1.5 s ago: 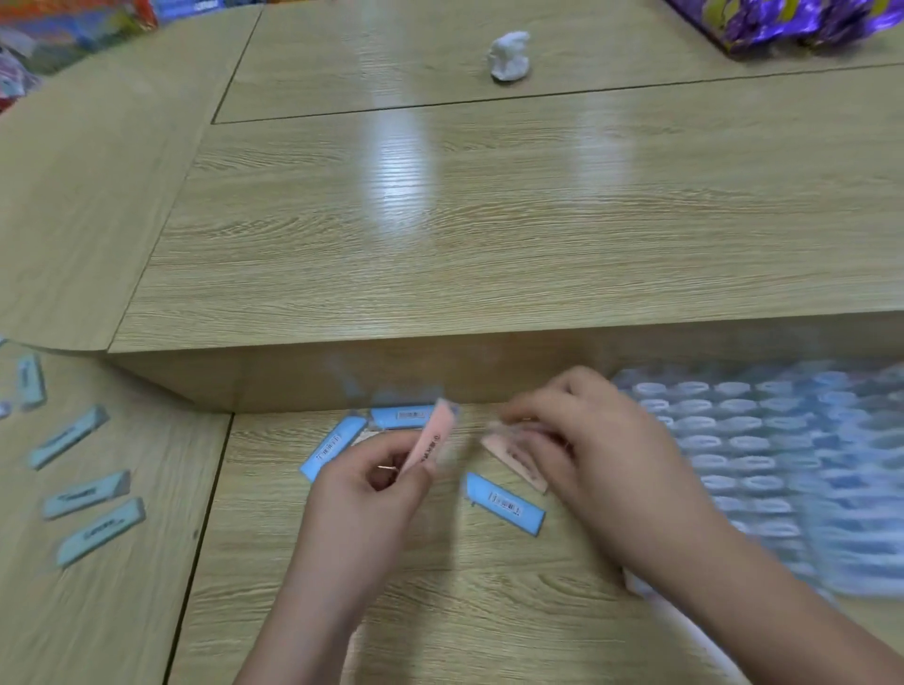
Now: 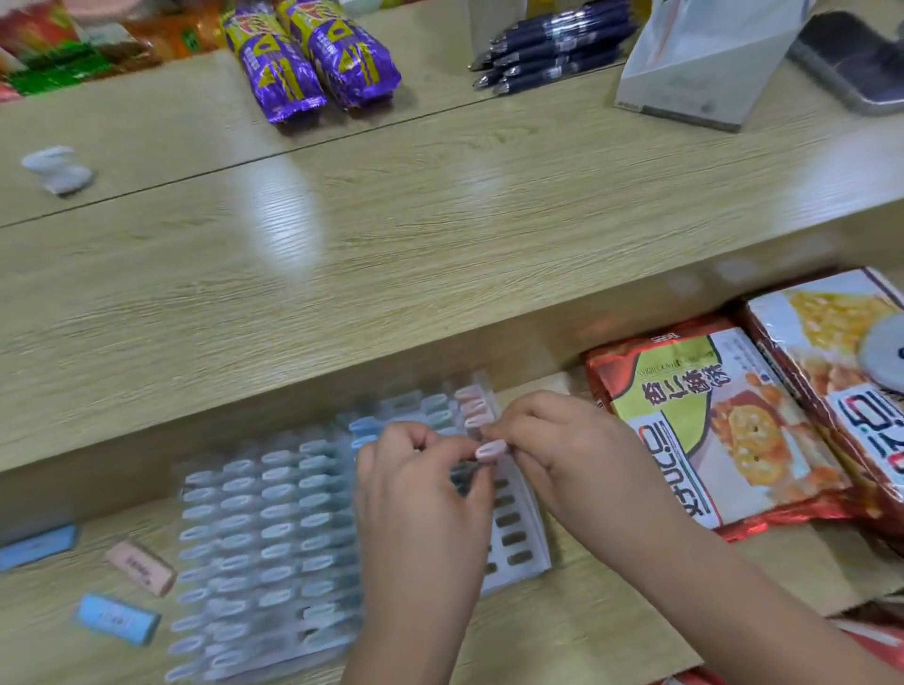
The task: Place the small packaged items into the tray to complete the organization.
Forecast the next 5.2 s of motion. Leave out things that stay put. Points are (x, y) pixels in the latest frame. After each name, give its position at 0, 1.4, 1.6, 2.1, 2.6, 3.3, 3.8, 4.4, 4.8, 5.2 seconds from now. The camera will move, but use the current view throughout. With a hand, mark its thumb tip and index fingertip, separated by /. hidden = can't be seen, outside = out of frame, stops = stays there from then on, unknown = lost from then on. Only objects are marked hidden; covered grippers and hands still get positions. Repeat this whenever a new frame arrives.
pink packaged eraser: (140, 566) (140, 566) (140, 566) (140, 566) (140, 566) (140, 566) (140, 566) (116, 561) (100, 558) (23, 572)
blue packaged eraser: outside outside outside outside (189, 560) (366, 433) (407, 434) (394, 436) stops
blue packaged eraser: (117, 619) (117, 619) (95, 608) (15, 623) (391, 536) (398, 412) stops
blue packaged eraser: (35, 547) (35, 547) (35, 547) (35, 547) (35, 547) (35, 547) (35, 547) (35, 547) (47, 543) (20, 582)
left hand: (494, 457)/(493, 443) outside outside outside (145, 597)/(175, 540) (370, 439)/(377, 421) (399, 452)/(401, 428) (60, 546)/(75, 529) outside/(16, 558) outside
right hand: (511, 447)/(491, 437) (50, 631)/(34, 581) (42, 626)/(72, 558) outside (377, 545)/(370, 521) (397, 416)/(390, 404) (464, 420)/(419, 390) (94, 571)/(80, 557) (98, 561)/(133, 532) (15, 604)/outside

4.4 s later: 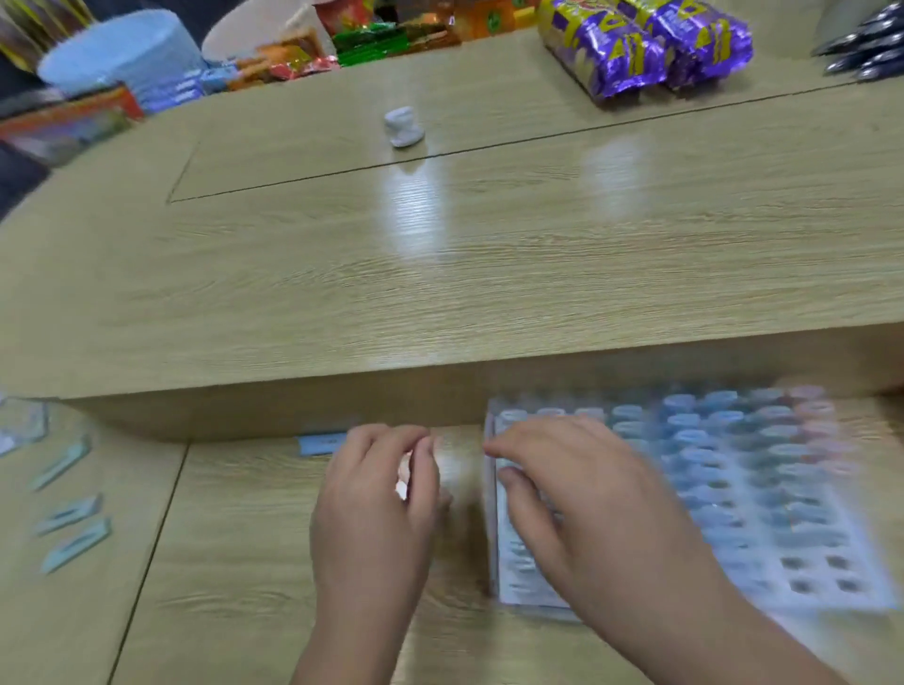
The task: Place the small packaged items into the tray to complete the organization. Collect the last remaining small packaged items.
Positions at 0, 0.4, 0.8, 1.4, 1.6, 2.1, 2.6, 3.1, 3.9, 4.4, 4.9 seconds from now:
pink packaged eraser: (405, 470) (404, 466) (399, 459) outside outside (880, 486) (834, 491) (894, 499) hidden hidden hidden
blue packaged eraser: (322, 443) (337, 443) (318, 469) (723, 468) (788, 443) (767, 431) (752, 430) (794, 458) hidden hidden hidden
left hand: (423, 445)/(428, 434) (308, 470)/(317, 449) (298, 495)/(306, 471) (715, 457)/(731, 429) (745, 440)/(780, 413) (733, 432)/(750, 418) (693, 441)/(721, 447) (676, 483)/(685, 440) unknown
right hand: (509, 472)/(485, 458) (422, 468)/(418, 452) (383, 484)/(371, 427) outside outside outside (856, 510)/(867, 505) outside/(898, 481) unknown

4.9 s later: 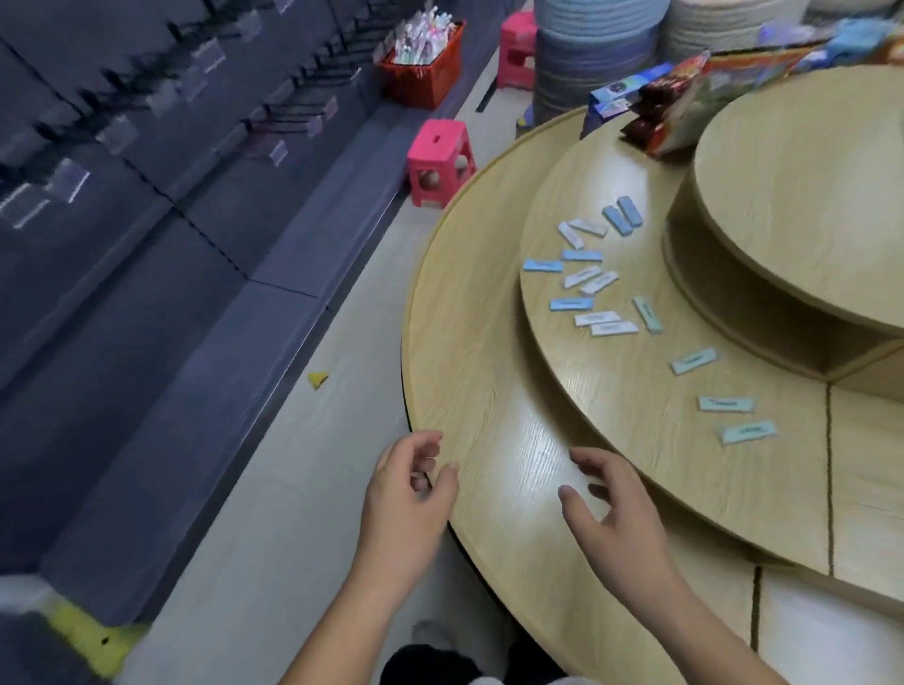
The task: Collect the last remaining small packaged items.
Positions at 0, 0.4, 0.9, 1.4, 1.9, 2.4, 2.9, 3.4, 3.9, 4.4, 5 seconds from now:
bunch of mostly blue and white erasers: (565, 257) (565, 257) (565, 257) (577, 258) (584, 264) (582, 263) (596, 239) (630, 260) (623, 225) (624, 209) (631, 223)
bunch of green, white and blue erasers: (596, 318) (596, 318) (596, 318) (593, 312) (594, 305) (612, 271) (609, 279) (610, 313) (643, 318) (650, 319) (692, 352)
left hand: (452, 469)/(446, 439) (501, 316)/(498, 274) (560, 280)/(571, 227) (577, 271)/(590, 243) (588, 262)/(583, 256) (586, 255)/(578, 253) (596, 235)/(601, 235) (624, 260)/(626, 251) (614, 229)/(624, 217) (613, 213)/(619, 199) (624, 223)/(633, 208)
right hand: (563, 492)/(570, 457) (543, 401)/(567, 381) (573, 282)/(641, 312) (584, 288)/(633, 318) (591, 291)/(608, 306) (607, 253)/(643, 270) (607, 270)/(623, 276) (595, 316)/(621, 301) (628, 321)/(654, 305) (634, 320)/(664, 301) (675, 339)/(733, 335)

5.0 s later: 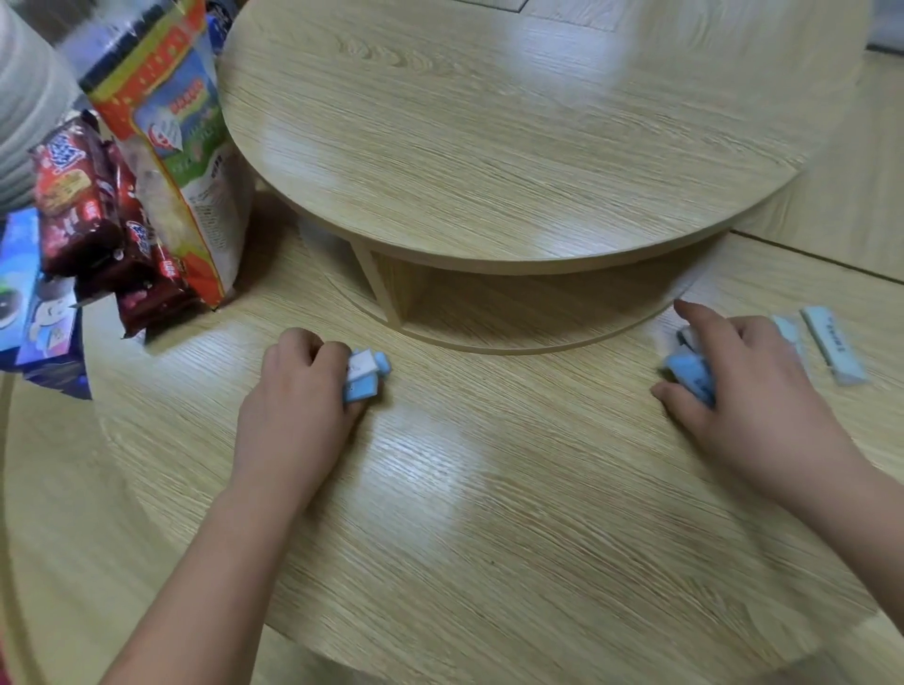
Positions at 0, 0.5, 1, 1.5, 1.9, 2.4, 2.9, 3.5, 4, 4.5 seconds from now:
bunch of mostly blue and white erasers: (364, 376) (371, 392) (626, 389) (771, 323) (771, 332) (901, 404) outside outside outside outside
bunch of green, white and blue erasers: (689, 370) (679, 377) (871, 359) (810, 330) (864, 342) outside outside outside outside outside
left hand: (363, 389)/(338, 364) (399, 382)/(375, 404) (678, 382)/(669, 409) (821, 323)/(765, 317) (801, 348)/(768, 336) outside unknown
right hand: (656, 385)/(684, 305) (674, 408)/(674, 325) (845, 372)/outside (820, 337)/(842, 277) (884, 337)/(899, 269) outside unknown

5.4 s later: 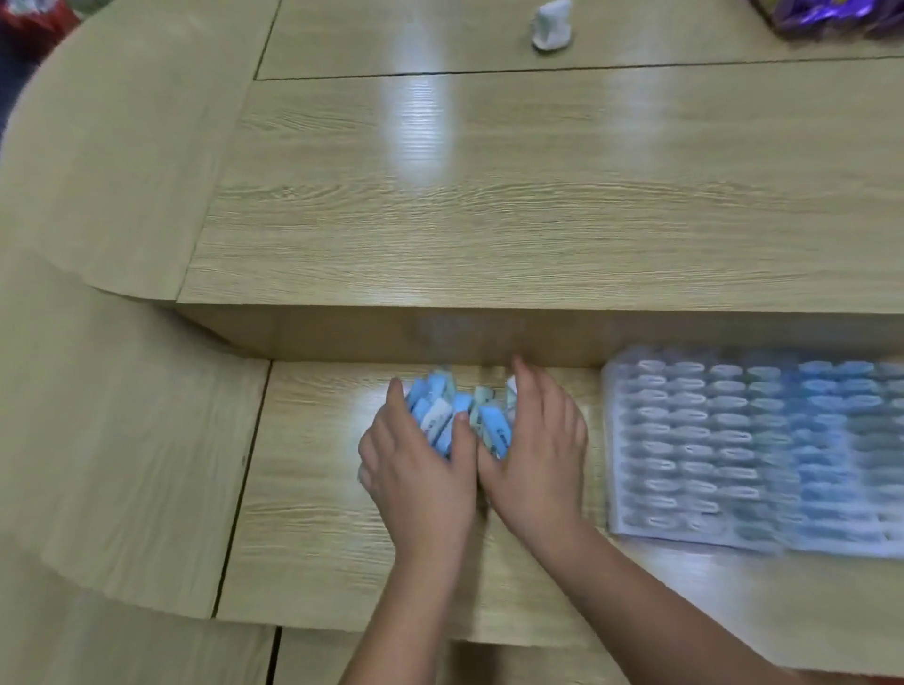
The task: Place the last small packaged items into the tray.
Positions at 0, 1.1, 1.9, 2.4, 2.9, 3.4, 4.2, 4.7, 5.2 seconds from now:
bunch of green, white and blue erasers: (493, 421) (513, 428) stops
white packaged eraser: hidden (416, 438) (536, 493) (743, 555) (759, 557) (747, 534) hidden hidden hidden
white packaged eraser: hidden (437, 484) (641, 602) (839, 547) (787, 517) (753, 502) hidden hidden hidden
blue packaged eraser: hidden (396, 435) (396, 435) (396, 435) (396, 435) (396, 435) (396, 435) (387, 434) (704, 445)
blue packaged eraser: hidden hidden (519, 471) (519, 471) (519, 471) (519, 471) (519, 471) (495, 445) (887, 477)
left hand: (459, 417)/(395, 386) (405, 452)/(378, 429) (527, 521)/(549, 477) (729, 580)/(749, 531) (732, 563)/(735, 561) (714, 538)/(726, 532) (536, 520)/(533, 484) (384, 447)/(374, 442) (696, 450)/(717, 407)
right hand: (470, 418)/(520, 364) (454, 457)/(475, 418) (616, 611)/(599, 552) (854, 539)/(865, 528) (805, 519)/(822, 507) (778, 519)/(776, 508) (637, 534)/(619, 498) (494, 439)/(492, 422) outside/(871, 468)

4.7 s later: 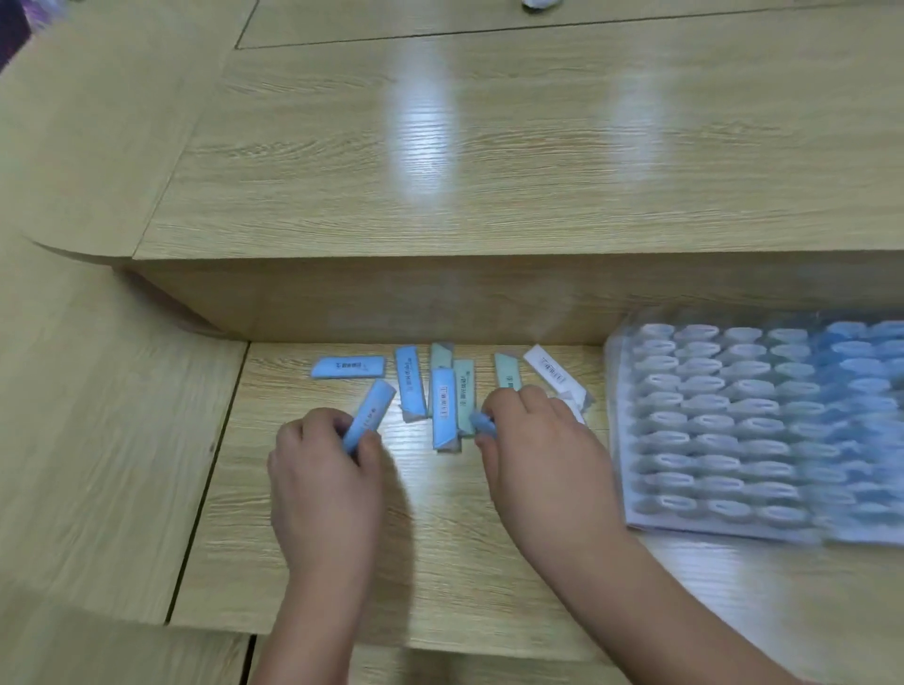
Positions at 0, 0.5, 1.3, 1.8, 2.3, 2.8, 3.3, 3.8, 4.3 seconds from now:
blue packaged eraser: (367, 417) (726, 389) outside (898, 397) hidden hidden hidden hidden hidden
blue packaged eraser: (484, 424) outside outside outside hidden hidden hidden hidden hidden
blue packaged eraser: (444, 408) (444, 408) (444, 408) (444, 408) (444, 408) (442, 395) (354, 441) (434, 422) outside
blue packaged eraser: (410, 381) (410, 381) (410, 381) (410, 381) (410, 381) (410, 381) (364, 385) (586, 309) outside
left hand: (362, 431)/(351, 425) (717, 396)/(740, 340) outside (896, 449)/outside (626, 450)/(621, 435) (451, 405)/(402, 387) (359, 456)/(350, 457) (451, 434)/(438, 420) outside
right hand: (483, 417)/(481, 398) outside outside outside outside (455, 386)/(455, 350) (409, 371)/(386, 368) (566, 355)/(565, 339) outside

